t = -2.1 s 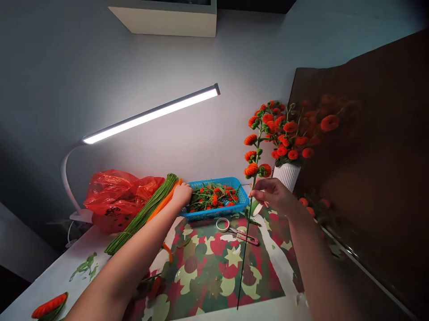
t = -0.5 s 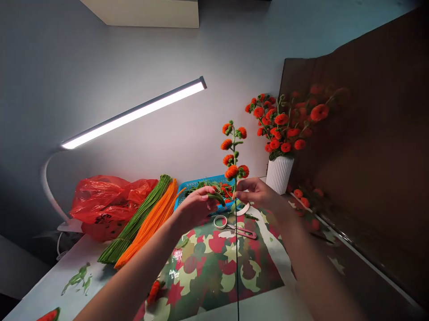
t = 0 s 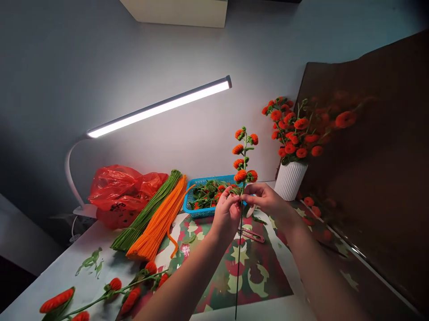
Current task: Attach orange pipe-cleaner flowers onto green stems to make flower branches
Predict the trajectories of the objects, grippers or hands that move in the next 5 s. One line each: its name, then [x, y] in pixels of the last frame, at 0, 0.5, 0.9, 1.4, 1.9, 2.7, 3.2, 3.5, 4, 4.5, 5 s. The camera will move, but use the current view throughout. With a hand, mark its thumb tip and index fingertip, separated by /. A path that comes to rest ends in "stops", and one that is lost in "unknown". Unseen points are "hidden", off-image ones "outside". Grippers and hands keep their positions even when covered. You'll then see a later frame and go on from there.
orange flower branch on green wire stem: [242, 198] [246, 196] [248, 193] [253, 191] [256, 188] [259, 187] [255, 189] [253, 188] [256, 187] [251, 188] [251, 188]
green floral tape roll: [249, 210] [254, 208] [249, 205] [255, 206] [258, 205] [265, 204] [261, 205] [251, 204] [247, 206] [242, 207] [241, 208]
green pipe-cleaner leaf: [235, 190] [177, 178] [204, 189] [211, 185] [210, 175] [214, 176] [202, 171] [203, 176] stops
left hand: [239, 197]/[231, 186] [181, 178]/[183, 174] [207, 190]/[202, 189] [211, 190]/[211, 189] [208, 172]/[205, 177] [214, 187]/[212, 180] [198, 176]/[200, 177] [199, 182]/[202, 182] [191, 197]/[201, 191] [198, 192]/[205, 184] [197, 186]/[202, 181]
right hand: [241, 198]/[243, 203] [244, 195]/[250, 201] [246, 195]/[250, 201] [252, 192]/[254, 197] [254, 190]/[256, 196] [258, 189]/[259, 196] [255, 191]/[258, 196] [250, 191]/[256, 199] [251, 195]/[253, 201] [247, 197]/[248, 202] [248, 196]/[248, 201]

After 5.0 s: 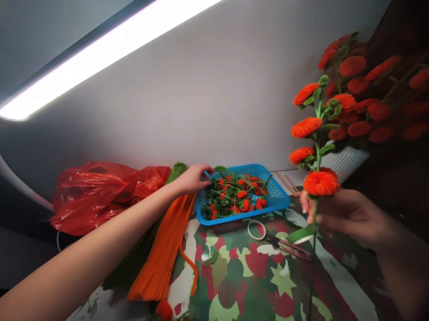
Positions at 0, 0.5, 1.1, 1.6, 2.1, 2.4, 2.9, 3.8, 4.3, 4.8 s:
orange flower branch on green wire stem: [316, 202] [317, 203] [323, 211] [359, 247] [344, 227] [317, 222] [290, 211] [332, 238] [306, 233] [306, 224]
green floral tape roll: [302, 235] [307, 237] [337, 260] [397, 307] [369, 289] [347, 279] [317, 262] [336, 314] [343, 306] [354, 303]
green pipe-cleaner leaf: [221, 170] [223, 166] [229, 156] [262, 237] [297, 197] [294, 208] [275, 202] [347, 234] [326, 217] [313, 220]
green pipe-cleaner leaf: hidden hidden [233, 191] [284, 298] [287, 289] stops
left hand: [211, 184]/[216, 176] [210, 194]/[218, 191] [219, 183]/[216, 168] [260, 260]/[254, 250] [325, 241]/[301, 221] [323, 250]/[301, 229] [302, 236]/[284, 218] [345, 273]/[311, 261] [310, 245]/[299, 264] [325, 259]/[308, 268]
right hand: [314, 217]/[312, 223] [314, 219]/[314, 227] [327, 226]/[327, 235] [371, 258]/[356, 254] [355, 249]/[337, 244] [322, 235]/[327, 244] [288, 217]/[291, 229] [339, 258]/[308, 241] [326, 249]/[298, 245] [318, 247]/[304, 245]

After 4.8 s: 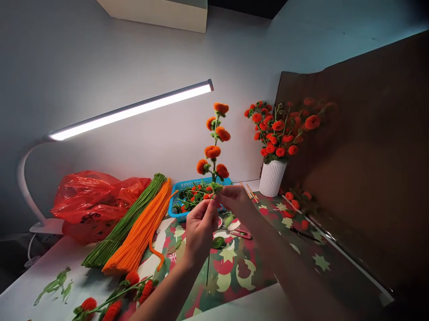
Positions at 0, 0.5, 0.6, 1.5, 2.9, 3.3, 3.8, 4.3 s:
orange flower branch on green wire stem: [214, 189] [217, 195] [218, 194] [213, 198] [223, 190] [211, 193] [213, 191] [211, 190]
green floral tape roll: [230, 221] [227, 220] [227, 219] [222, 217] [222, 219] [228, 230] [227, 225] hidden
green pipe-cleaner leaf: [217, 187] [208, 188] [209, 186] [211, 188] [229, 180] [220, 188] stops
green pipe-cleaner leaf: [219, 243] [219, 243] [219, 243] [219, 243] [200, 189] [199, 190] [203, 187] [204, 187]
left hand: [217, 201]/[217, 213] [217, 200]/[216, 216] [219, 201]/[221, 217] [206, 196]/[210, 198] [204, 198]/[205, 199] [210, 199]/[206, 196] [213, 204]/[208, 199] [211, 204]/[209, 199]
right hand: [213, 196]/[216, 202] [216, 196]/[213, 201] [217, 194]/[217, 199] [212, 200]/[216, 209] [222, 189]/[221, 197] [211, 196]/[210, 205] [213, 193]/[213, 202] [211, 194]/[207, 201]

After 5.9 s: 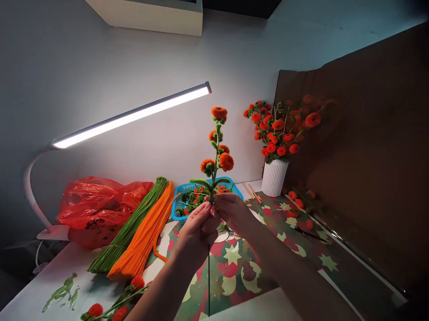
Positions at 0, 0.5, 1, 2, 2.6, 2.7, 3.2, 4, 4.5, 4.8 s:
orange flower branch on green wire stem: [212, 191] [217, 186] [220, 188] [212, 194] [221, 184] [216, 190] [216, 188] [214, 188] [220, 187] [226, 187]
green floral tape roll: [222, 233] [229, 224] [229, 226] [231, 234] [231, 228] [227, 230] [231, 226] [222, 231] [230, 226] [228, 227]
green pipe-cleaner leaf: [200, 183] [224, 187] [213, 185] [204, 182] [216, 180] [207, 179] [223, 184] [210, 176] [217, 176] [240, 181]
left hand: [213, 205]/[212, 218] [214, 201]/[213, 209] [217, 203]/[214, 214] [210, 202]/[206, 211] [216, 206]/[214, 208] [216, 205]/[215, 212] [213, 203]/[212, 210] [214, 203]/[212, 213] [217, 207]/[216, 206] [220, 208]/[219, 215]
right hand: [214, 199]/[209, 205] [213, 198]/[215, 199] [214, 198]/[219, 203] [212, 202]/[209, 202] [212, 200]/[212, 198] [213, 200]/[212, 197] [210, 200]/[211, 199] [214, 198]/[212, 203] [216, 195]/[218, 197] [221, 200]/[215, 203]

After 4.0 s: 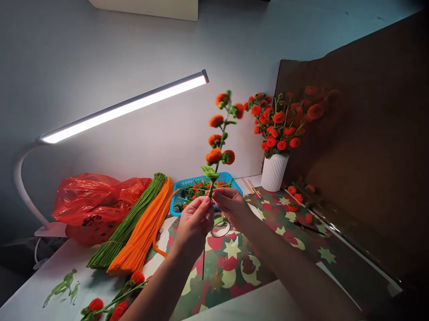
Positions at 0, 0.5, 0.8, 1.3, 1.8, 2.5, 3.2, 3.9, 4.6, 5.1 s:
orange flower branch on green wire stem: [212, 183] [219, 182] [225, 181] [219, 182] [220, 181] [219, 184] [214, 191] [206, 194] [203, 194] [203, 201]
green floral tape roll: [221, 226] [229, 221] [227, 222] [232, 214] [232, 220] [234, 214] [230, 219] [223, 230] [215, 227] [217, 230]
green pipe-cleaner leaf: [208, 171] [215, 171] [239, 176] [231, 174] [215, 170] [228, 173] [208, 179] [195, 187] [192, 190] [190, 191]
green pipe-cleaner leaf: hidden hidden [224, 176] [222, 167] hidden hidden hidden [213, 183] [207, 186] [204, 181]
left hand: [212, 199]/[211, 208] [216, 203]/[214, 201] [218, 204]/[218, 210] [219, 201]/[218, 206] [224, 204]/[224, 210] [220, 203]/[218, 207] [216, 201]/[214, 200] [208, 198]/[209, 197] [206, 197]/[210, 192] [204, 196]/[205, 192]
right hand: [213, 194]/[211, 198] [214, 191]/[217, 193] [220, 195]/[213, 198] [215, 188]/[215, 193] [216, 192]/[222, 195] [213, 192]/[219, 196] [212, 199]/[218, 205] [206, 206]/[208, 214] [201, 208]/[207, 215] [204, 205]/[204, 214]

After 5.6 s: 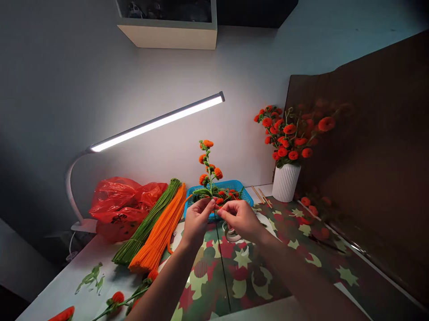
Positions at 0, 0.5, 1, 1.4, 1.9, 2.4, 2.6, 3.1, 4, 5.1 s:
green floral tape roll: [233, 233] [233, 234] [233, 234] [229, 236] [227, 235] [222, 237] [223, 236] [224, 234] [230, 232] [233, 238]
green pipe-cleaner leaf: [202, 192] [208, 187] [205, 190] [204, 193] [208, 185] [222, 188] [216, 183] [197, 188] [198, 190] [208, 184]
green pipe-cleaner leaf: [216, 190] [224, 187] [220, 187] [218, 187] [212, 188] [206, 188] [208, 188] [213, 186] hidden hidden
left hand: [218, 201]/[217, 202] [218, 200]/[219, 197] [219, 201]/[218, 201] [214, 200]/[216, 199] [215, 201]/[213, 197] [217, 201]/[214, 201] [214, 198]/[216, 201] [211, 198]/[213, 195] [217, 203]/[215, 192] [214, 203]/[214, 198]
right hand: [216, 211]/[222, 220] [215, 210]/[212, 217] [215, 211]/[214, 219] [216, 214]/[220, 224] [217, 210]/[216, 218] [212, 214]/[214, 222] [213, 213]/[215, 222] [214, 214]/[219, 224] [213, 214]/[218, 224] [215, 217]/[215, 226]

